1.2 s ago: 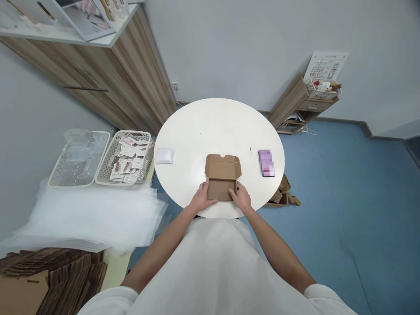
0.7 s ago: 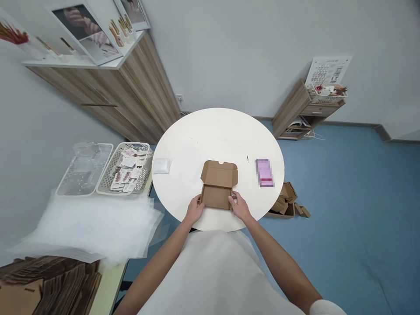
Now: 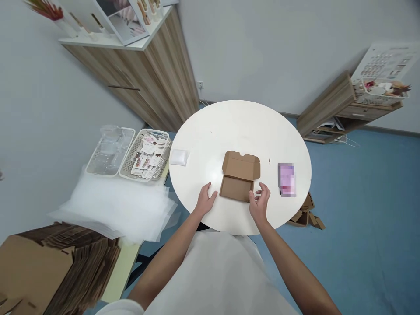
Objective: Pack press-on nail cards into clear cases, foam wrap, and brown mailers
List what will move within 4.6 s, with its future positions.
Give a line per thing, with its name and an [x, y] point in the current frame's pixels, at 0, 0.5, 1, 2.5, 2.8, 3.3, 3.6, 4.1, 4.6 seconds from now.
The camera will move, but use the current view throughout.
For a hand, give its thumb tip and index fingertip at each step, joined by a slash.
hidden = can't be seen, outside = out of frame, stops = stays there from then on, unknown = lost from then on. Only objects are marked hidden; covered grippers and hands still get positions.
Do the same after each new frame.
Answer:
brown cardboard mailer box: [239, 179] [239, 179] [239, 179] [239, 179] [239, 177] [239, 179] [239, 185] [236, 186] [237, 189]
white foam-wrapped packet: [178, 157] [178, 157] [180, 161] [241, 190] [241, 190] [241, 190] hidden hidden hidden
left hand: [215, 192]/[211, 183] [173, 163]/[170, 159] [178, 166]/[179, 161] [219, 171]/[218, 171] [218, 161]/[224, 166] [216, 168]/[225, 172] [215, 173]/[224, 178] [224, 191]/[217, 182] [226, 204]/[223, 188]
right hand: [252, 193]/[260, 183] [193, 165]/[197, 162] [188, 166]/[190, 161] [259, 182]/[260, 178] [264, 171]/[254, 169] [266, 176]/[255, 173] [266, 181]/[254, 180] [251, 194]/[254, 186] [250, 206]/[252, 192]

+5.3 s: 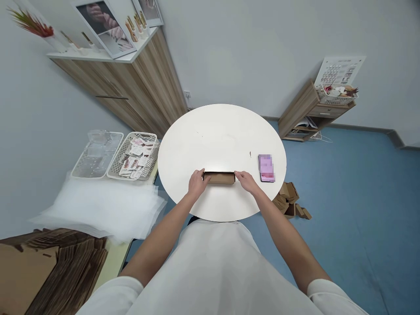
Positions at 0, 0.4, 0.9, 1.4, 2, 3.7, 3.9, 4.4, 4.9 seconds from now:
brown cardboard mailer box: [220, 179] [219, 178] [219, 177] [219, 178] [216, 192] [325, 199] [325, 199] hidden hidden
left hand: [209, 177]/[206, 169] [208, 178]/[206, 169] [204, 173]/[205, 172] [205, 179]/[205, 176] [204, 200]/[202, 187] [309, 205]/[296, 196] [302, 210]/[290, 200] [260, 197]/[254, 191] [187, 201]/[187, 195]
right hand: [236, 173]/[237, 181] [236, 172]/[233, 179] [235, 172]/[231, 173] [234, 179]/[233, 173] [227, 205]/[232, 196] unknown

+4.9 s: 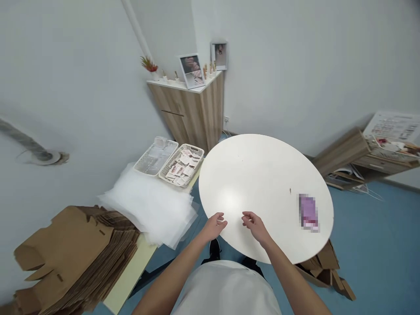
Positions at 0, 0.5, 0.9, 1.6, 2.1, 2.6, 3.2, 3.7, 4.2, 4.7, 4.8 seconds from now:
press-on nail card: hidden hidden hidden [176, 168] [173, 170] [193, 175] [245, 205] [248, 214] [250, 211] [247, 214] [246, 213]
left hand: [227, 222]/[224, 215] [202, 222]/[199, 215] [181, 191]/[181, 189] [183, 177]/[183, 173] [178, 174]/[173, 172] [191, 180]/[188, 173] [239, 209]/[238, 204] [243, 208]/[245, 208] [244, 212]/[243, 211] [242, 210]/[241, 211] [242, 209]/[241, 210]
right hand: [245, 217]/[243, 214] [223, 210]/[221, 209] [193, 184]/[190, 180] [184, 174]/[184, 170] [176, 175]/[175, 166] [197, 175]/[199, 171] [254, 207]/[254, 204] [254, 212]/[252, 208] [259, 215]/[259, 214] [255, 226]/[257, 205] [253, 226]/[254, 205]

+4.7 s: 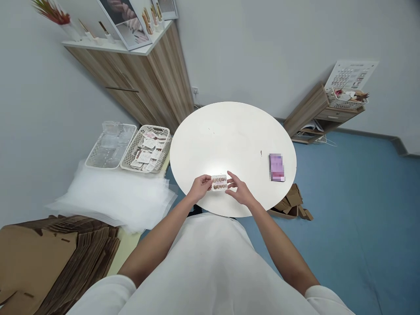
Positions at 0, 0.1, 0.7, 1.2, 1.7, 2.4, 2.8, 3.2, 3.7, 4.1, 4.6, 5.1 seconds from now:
press-on nail card: [219, 183] [218, 183] [198, 169] [184, 165] [183, 166] [182, 159] stops
left hand: [214, 181]/[214, 182] [213, 180]/[213, 181] [191, 174]/[193, 165] [177, 170]/[179, 163] [177, 171]/[177, 165] [177, 165]/[177, 158] [176, 166]/[176, 158] [177, 172]/[176, 167] [169, 202]/[168, 196] [128, 210]/[129, 203] [109, 187]/[108, 182] [108, 167]/[108, 161]
right hand: [227, 192]/[228, 173] [226, 192]/[225, 174] [203, 177]/[204, 163] [188, 171]/[190, 159] [184, 172]/[190, 164] [182, 167]/[189, 158] [182, 166]/[190, 158] [192, 177]/[197, 170] [190, 193]/[189, 188] [148, 190]/[150, 186] [123, 174]/[122, 170] [115, 164]/[117, 161]

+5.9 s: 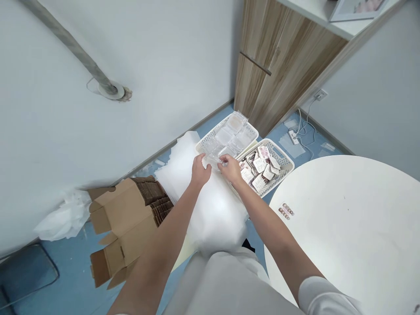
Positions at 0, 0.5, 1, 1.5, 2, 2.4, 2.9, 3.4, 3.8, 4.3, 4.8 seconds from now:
clear hinged plastic case: [212, 162] [227, 217] [275, 293] outside outside outside outside outside [354, 314] [338, 294] [340, 290]
left hand: [209, 165]/[205, 154] [216, 216]/[218, 210] [271, 295]/[268, 272] outside outside outside outside outside outside/[345, 294] [326, 310]/[331, 285] [320, 297]/[326, 279]
right hand: [219, 164]/[219, 160] [238, 216]/[236, 206] outside/[300, 306] outside outside outside outside outside outside/[369, 313] outside/[345, 298] outside/[354, 300]

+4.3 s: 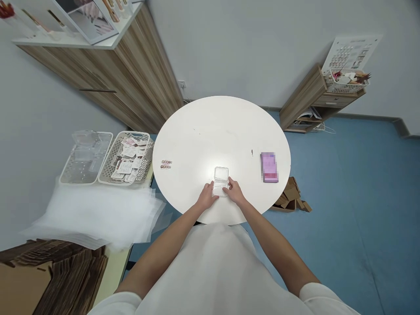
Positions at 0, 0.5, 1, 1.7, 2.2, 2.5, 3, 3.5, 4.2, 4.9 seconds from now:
press-on nail card: [166, 164] [166, 164] [166, 164] [167, 166] [167, 166] [166, 166] [192, 175] [221, 183] [221, 182] [219, 185]
left hand: [218, 197]/[215, 182] [214, 194]/[213, 182] [199, 190]/[198, 179] [165, 172]/[162, 157] [165, 172]/[165, 161] [164, 172]/[163, 160] [187, 183]/[187, 167] [218, 191]/[217, 176] [216, 190]/[218, 176] [211, 190]/[212, 183]
right hand: [225, 189]/[225, 181] [225, 189]/[228, 178] [218, 185]/[218, 176] [171, 173]/[175, 161] [172, 172]/[173, 162] [171, 173]/[171, 161] [198, 182]/[197, 167] [226, 190]/[226, 177] [227, 189]/[225, 176] [227, 191]/[226, 179]

